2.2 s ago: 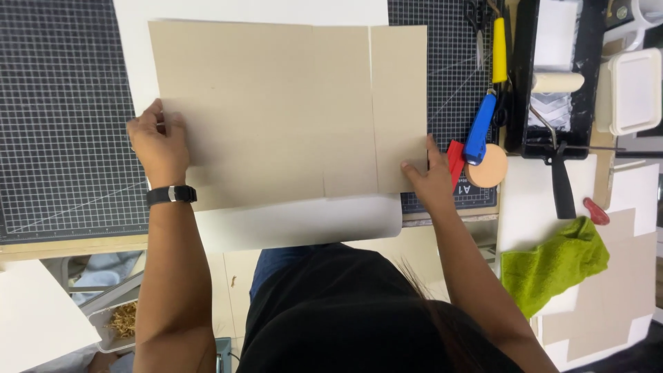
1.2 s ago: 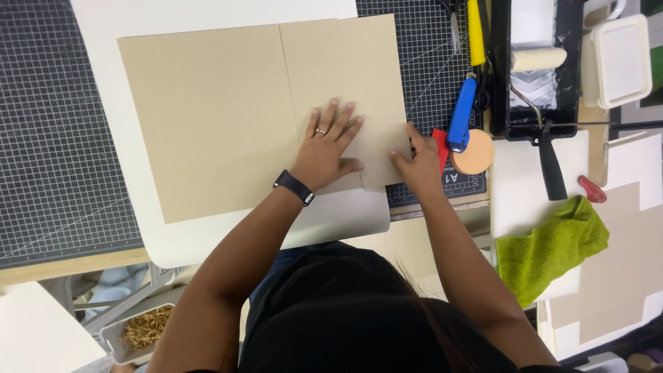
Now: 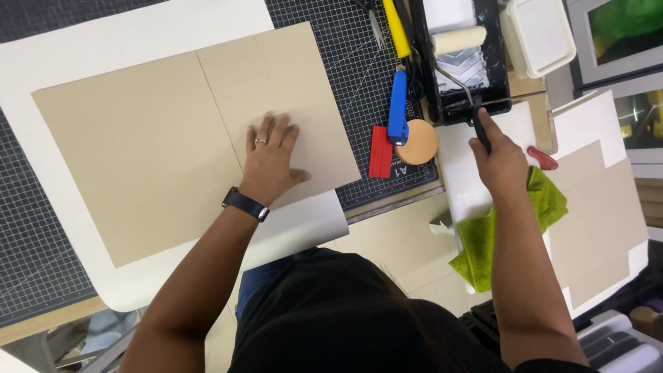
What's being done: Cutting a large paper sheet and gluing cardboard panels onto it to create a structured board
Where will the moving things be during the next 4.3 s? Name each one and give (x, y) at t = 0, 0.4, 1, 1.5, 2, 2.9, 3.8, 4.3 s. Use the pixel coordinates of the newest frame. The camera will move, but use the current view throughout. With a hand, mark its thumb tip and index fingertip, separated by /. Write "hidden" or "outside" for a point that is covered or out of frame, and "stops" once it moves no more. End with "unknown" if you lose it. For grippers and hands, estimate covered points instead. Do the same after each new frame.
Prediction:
paint roller with black handle: (467, 93) (477, 91) (426, 76) (258, 88) (269, 84) (289, 76) (330, 216) (337, 229)
left hand: (308, 178)/(297, 129) (308, 177)/(296, 130) (309, 176)/(298, 135) (320, 223)/(314, 184) (316, 223)/(312, 186) (314, 221)/(311, 187) (264, 200)/(261, 178) (266, 199)/(262, 177)
right hand: (474, 141)/(482, 113) (493, 131)/(494, 104) (447, 141)/(450, 104) (278, 149)/(274, 120) (285, 134)/(282, 108) (309, 127)/(305, 101) (358, 275)/(355, 242) (368, 287)/(362, 254)

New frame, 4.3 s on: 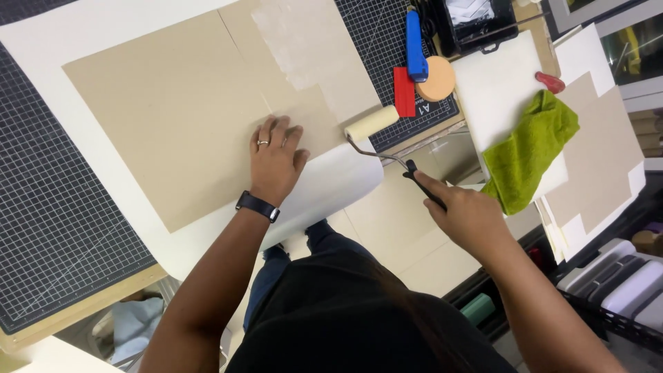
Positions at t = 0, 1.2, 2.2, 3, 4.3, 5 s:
paint roller with black handle: (388, 157) (388, 154) (392, 155) (331, 159) (236, 89) (189, 99)
left hand: (306, 152)/(300, 129) (306, 153)/(300, 131) (301, 153)/(298, 131) (280, 152)/(279, 131) (177, 167)/(141, 152) (153, 183)/(146, 158)
right hand: (429, 202)/(416, 176) (432, 195)/(419, 171) (436, 201)/(425, 172) (366, 200)/(355, 171) (277, 135)/(264, 106) (229, 152)/(217, 118)

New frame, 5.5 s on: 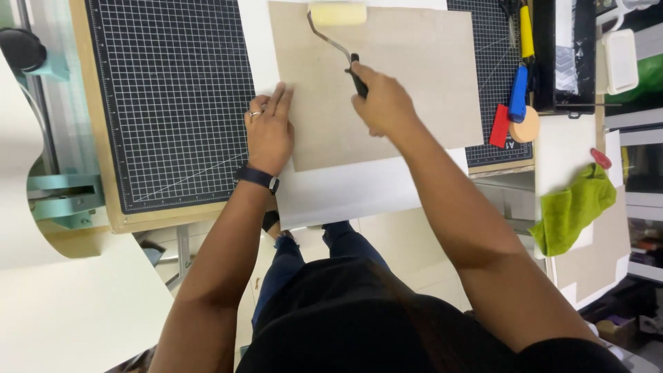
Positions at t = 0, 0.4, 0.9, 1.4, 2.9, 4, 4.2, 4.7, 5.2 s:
paint roller with black handle: (344, 51) (343, 123) (327, 142) (322, 179) (444, 18) (374, 21) (345, 17) stops
left hand: (282, 123)/(290, 91) (281, 122)/(286, 88) (271, 127)/(273, 101) (258, 126)/(255, 97) (265, 108)/(274, 91) (264, 100)/(275, 81) stops
right hand: (365, 108)/(355, 76) (361, 171)/(358, 141) (345, 196)/(343, 163) (340, 231)/(339, 196) (500, 15)/(478, 8) (424, 16)/(403, 7) (393, 16)/(372, 7) (388, 13)/(369, 6) (398, 21)/(378, 11)

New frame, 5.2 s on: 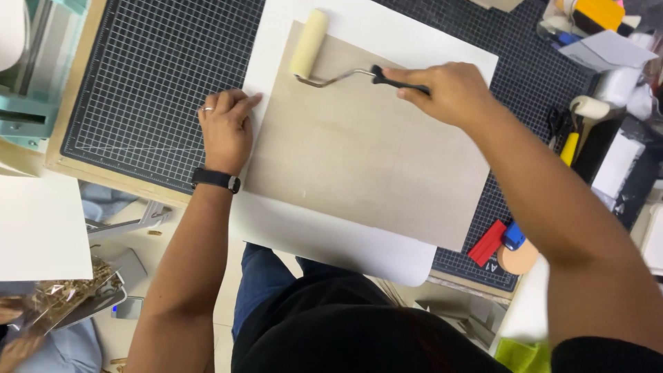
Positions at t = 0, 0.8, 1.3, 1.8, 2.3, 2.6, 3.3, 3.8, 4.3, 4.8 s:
paint roller with black handle: (352, 72) (360, 213) (400, 235) (315, 208) (296, 201) (414, 241) (401, 231) (457, 246) (500, 264) (507, 215)
left hand: (238, 113)/(259, 99) (234, 117)/(259, 101) (232, 115)/(258, 101) (227, 112)/(251, 90) (228, 113)/(252, 93) (224, 117)/(252, 98) (223, 119)/(253, 98) (219, 115)/(249, 96) stops
right hand: (405, 95)/(391, 77) (409, 239)/(391, 218) (446, 267)/(431, 241) (360, 233)/(344, 212) (350, 228)/(334, 209) (463, 271)/(445, 246) (458, 258)/(440, 238) (518, 274)/(499, 257) (559, 291)/(542, 273) (521, 275)/(529, 247)

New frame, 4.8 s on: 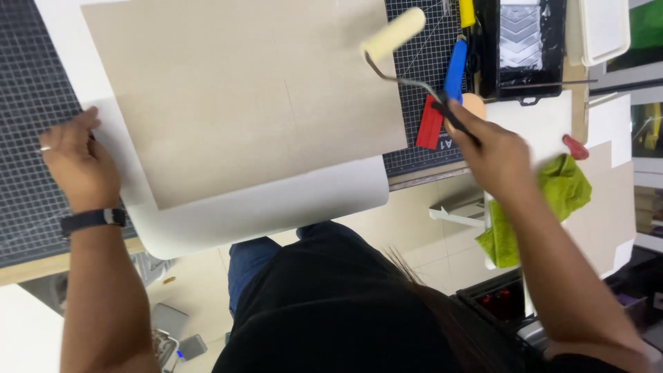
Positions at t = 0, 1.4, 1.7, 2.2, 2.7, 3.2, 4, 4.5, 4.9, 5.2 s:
paint roller with black handle: (416, 84) (377, 186) (361, 198) (310, 68) (284, 224) (200, 159) (95, 151) (40, 212) (20, 257) (5, 155)
left hand: (78, 152)/(96, 112) (80, 150)/(96, 120) (79, 151)/(94, 121) (85, 146)/(98, 123) (89, 146)/(99, 123) (90, 146)/(99, 126) (95, 143)/(104, 132) (99, 145)/(105, 134) (95, 145)/(98, 133) (90, 146)/(88, 131)
right hand: (456, 135)/(452, 103) (401, 225)/(404, 201) (395, 242)/(397, 213) (342, 112)/(342, 88) (337, 260)/(339, 234) (255, 195)/(262, 165) (173, 191)/(181, 155) (139, 244)/(149, 203) (126, 291)/(141, 244) (106, 195)/(121, 158)

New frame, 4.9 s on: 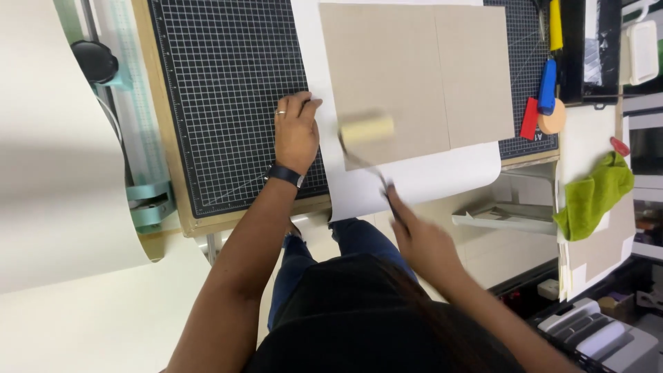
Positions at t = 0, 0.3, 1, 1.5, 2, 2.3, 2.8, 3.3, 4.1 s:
paint roller with black handle: (375, 170) (364, 95) (359, 87) (377, 194) (397, 137) (389, 60) (543, 137) (613, 91) (607, 91)
left hand: (310, 113)/(319, 103) (308, 114)/(318, 99) (304, 116)/(315, 88) (302, 115)/(315, 87) (304, 113)/(315, 89) (305, 113)/(316, 91) (305, 112)/(321, 90) (345, 120)/(331, 96) (329, 100)/(311, 94)
right hand: (390, 218)/(386, 185) (375, 141)/(373, 116) (371, 136)/(369, 104) (400, 246)/(395, 212) (412, 180)/(410, 157) (402, 109)/(401, 82) (569, 187)/(568, 163) (628, 121)/(628, 107) (471, 189)/(457, 186)

